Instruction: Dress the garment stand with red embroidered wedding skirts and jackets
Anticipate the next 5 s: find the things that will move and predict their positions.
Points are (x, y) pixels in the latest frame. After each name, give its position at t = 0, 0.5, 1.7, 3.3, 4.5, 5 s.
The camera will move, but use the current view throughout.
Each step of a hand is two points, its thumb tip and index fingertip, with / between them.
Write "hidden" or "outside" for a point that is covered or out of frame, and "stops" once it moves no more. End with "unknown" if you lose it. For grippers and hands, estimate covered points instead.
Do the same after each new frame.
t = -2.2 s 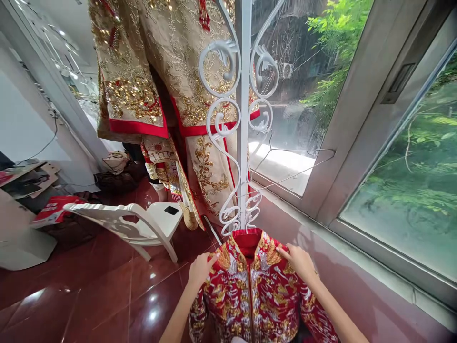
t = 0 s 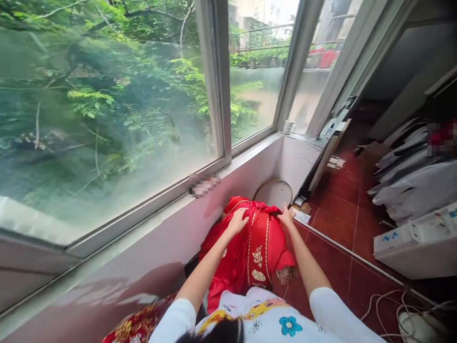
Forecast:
red pleated embroidered skirt: (251, 250) (259, 237) outside hidden hidden hidden
left hand: (247, 219)/(250, 211) (266, 208)/(261, 192) outside unknown

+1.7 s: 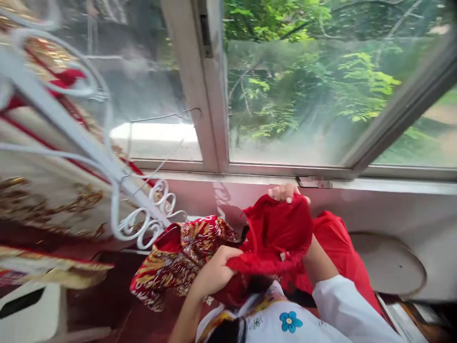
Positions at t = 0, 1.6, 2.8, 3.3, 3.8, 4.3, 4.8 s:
red pleated embroidered skirt: (275, 243) outside (154, 313) (153, 302) (168, 275) (147, 257) (150, 245)
white wire hanger: (157, 141) (167, 98) outside stops
right hand: (292, 198)/(287, 204) (84, 51)/(105, 76) (80, 302)/(24, 250) (170, 200)/(165, 208) (188, 171)/(185, 174) (160, 144)/(146, 139) unknown

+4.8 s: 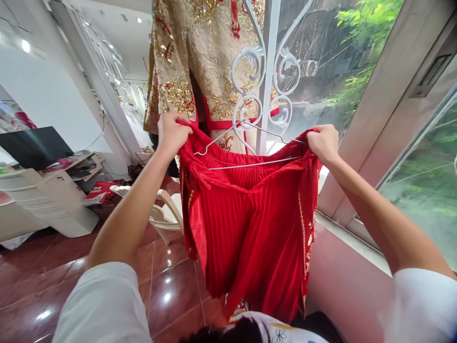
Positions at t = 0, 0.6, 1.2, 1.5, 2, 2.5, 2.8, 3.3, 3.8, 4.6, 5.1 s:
red pleated embroidered skirt: (250, 224) (250, 236) (256, 229) (258, 232) (252, 234) (252, 237) (252, 240) (250, 231) (246, 232) (248, 230) (252, 229)
white wire hanger: (250, 151) (256, 148) (265, 150) (253, 150) (249, 148) (249, 146) (251, 149) (248, 148) (246, 148) stops
left hand: (191, 129)/(188, 125) (239, 157)/(233, 159) (273, 166)/(269, 171) (272, 166)/(268, 171) (228, 168)/(216, 164) unknown

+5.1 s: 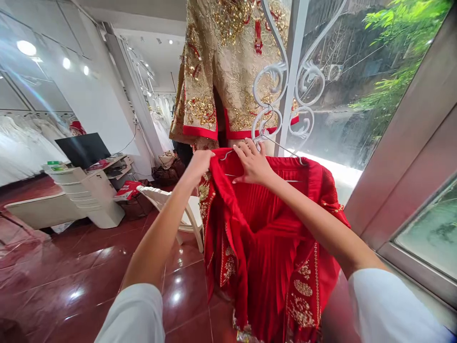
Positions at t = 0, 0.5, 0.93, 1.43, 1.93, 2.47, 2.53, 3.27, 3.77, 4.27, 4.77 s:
red pleated embroidered skirt: (268, 243) (267, 239) (270, 237) (260, 237) (256, 242) (252, 240) (251, 240) (262, 230) (270, 235) (261, 229) (257, 237)
white wire hanger: (263, 159) (264, 157) (271, 159) (271, 159) (271, 159) (265, 163) (266, 163) (272, 161) (271, 163) (268, 159) (263, 162)
left hand: (216, 156)/(214, 161) (204, 129)/(205, 132) (205, 171)/(202, 168) (190, 155)/(196, 163) (198, 167)/(205, 171) (187, 153)/(192, 157) (186, 150)/(191, 154) (231, 181)/(220, 176) (235, 192)/(222, 186) (252, 173)/(244, 181) (285, 185)/(286, 185)
right hand: (234, 177)/(234, 146) (238, 175)/(235, 147) (232, 162)/(239, 164) (229, 154)/(233, 163) (223, 156)/(234, 167) (232, 183)/(227, 186) (233, 183)/(228, 186) (240, 180)/(235, 180) (254, 181)/(256, 186) (261, 180)/(257, 181) (336, 174)/(327, 178)

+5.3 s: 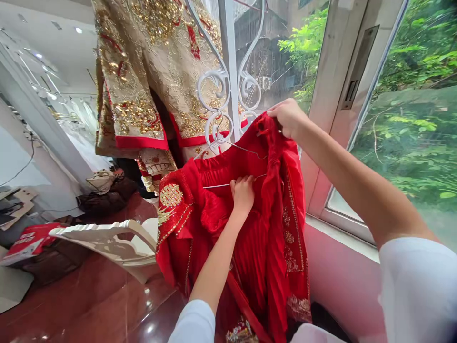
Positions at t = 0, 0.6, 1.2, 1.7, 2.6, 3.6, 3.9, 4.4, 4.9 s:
red pleated embroidered skirt: (239, 233) (231, 240) (243, 238) (245, 240) (239, 240) (235, 218) (238, 232) (239, 229) (241, 227)
left hand: (252, 181)/(254, 180) (247, 184)/(249, 181) (192, 175)/(186, 166) (191, 174)/(191, 185) (222, 189)/(218, 183) (240, 183)/(241, 188) (240, 181)/(241, 182) (208, 226)/(201, 221) (210, 243)/(216, 252)
right hand: (270, 116)/(266, 121) (270, 156)/(265, 149) (284, 167)/(286, 166) (211, 186)/(214, 189) (247, 180)/(252, 172) (285, 122)/(282, 140) (254, 172)/(258, 179) (269, 208)/(269, 213) (265, 224)/(262, 234)

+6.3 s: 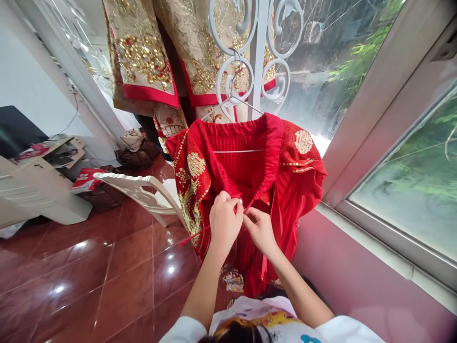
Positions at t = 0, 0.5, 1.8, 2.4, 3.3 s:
red pleated embroidered skirt: (246, 195) (247, 194) (241, 199) (242, 205) (242, 199)
left hand: (240, 203)/(242, 207) (227, 209)/(224, 207) (227, 216)/(229, 211) (205, 173)/(202, 185) (239, 184)/(230, 174)
right hand: (241, 214)/(244, 223) (236, 216)/(236, 223) (240, 214)/(241, 221) (281, 177)/(279, 183) (266, 191)/(268, 178)

